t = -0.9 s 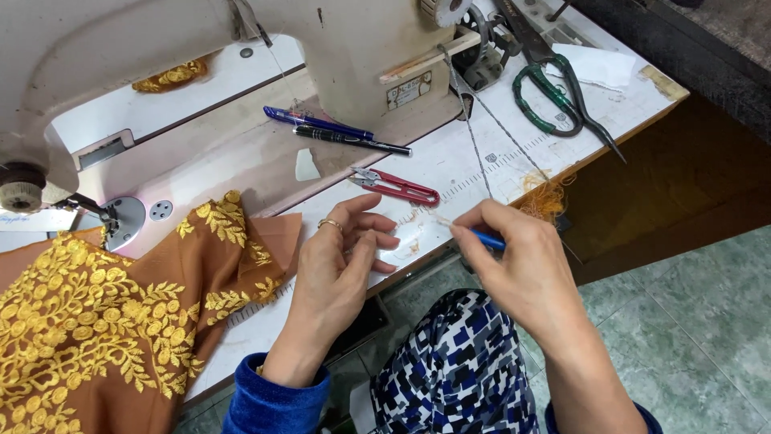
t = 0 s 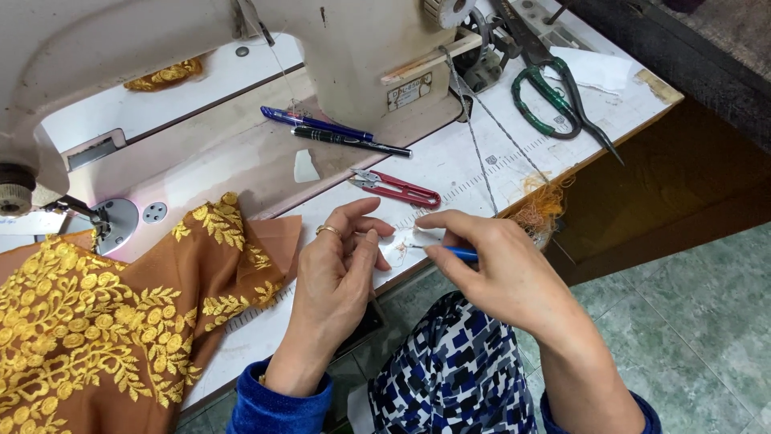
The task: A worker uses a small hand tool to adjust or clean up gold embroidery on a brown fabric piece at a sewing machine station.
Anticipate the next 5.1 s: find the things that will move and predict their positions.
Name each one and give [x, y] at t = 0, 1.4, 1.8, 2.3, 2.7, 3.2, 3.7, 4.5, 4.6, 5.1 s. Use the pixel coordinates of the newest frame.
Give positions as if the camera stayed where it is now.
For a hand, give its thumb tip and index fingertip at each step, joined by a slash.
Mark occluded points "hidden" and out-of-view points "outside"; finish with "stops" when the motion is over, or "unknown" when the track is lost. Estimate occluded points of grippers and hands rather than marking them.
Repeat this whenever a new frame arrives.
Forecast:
brown fabric with gold embroidery: [70, 325] [70, 325] [70, 325] [70, 325] outside outside outside outside outside outside
blue-handled seam ripper: [458, 252] hidden hidden [468, 285] outside outside outside [319, 266] [309, 254] [281, 200]
left hand: [367, 234]/[377, 204] [365, 233]/[375, 213] [365, 234]/[378, 216] [368, 245]/[379, 234] [245, 246]/[249, 226] [19, 264]/[38, 263] [58, 257]/[76, 254] [184, 293]/[173, 334] [173, 305]/[171, 338] [134, 320]/[137, 325]
right hand: [434, 250]/[412, 227] [562, 180]/[564, 181] [565, 144]/[582, 149] [429, 293]/[435, 296] outside outside outside [280, 270]/[307, 295] [271, 259]/[298, 283] [243, 206]/[245, 209]

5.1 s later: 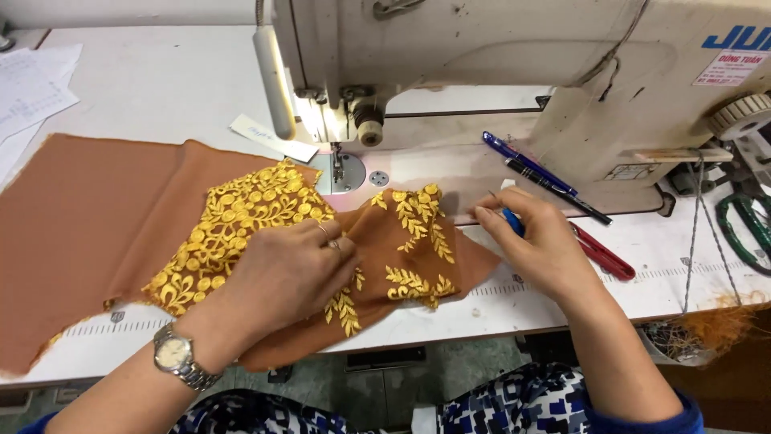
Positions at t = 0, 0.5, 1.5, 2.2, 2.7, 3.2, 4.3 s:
brown fabric with gold embroidery: [235, 241] [257, 233] [259, 214] [251, 208] stops
blue-handled seam ripper: [512, 219] [456, 188] [457, 194] [440, 173] hidden hidden [432, 216]
left hand: [352, 260]/[339, 264] [405, 217]/[398, 207] [394, 212]/[400, 214] [389, 204]/[392, 210] [375, 186]/[386, 192] [379, 185]/[391, 195] [378, 185]/[387, 200]
right hand: [478, 211]/[470, 213] [428, 202]/[406, 186] [416, 201]/[418, 211] [430, 177]/[410, 163] [408, 189]/[387, 180] [399, 196]/[382, 180] [397, 201]/[381, 182]

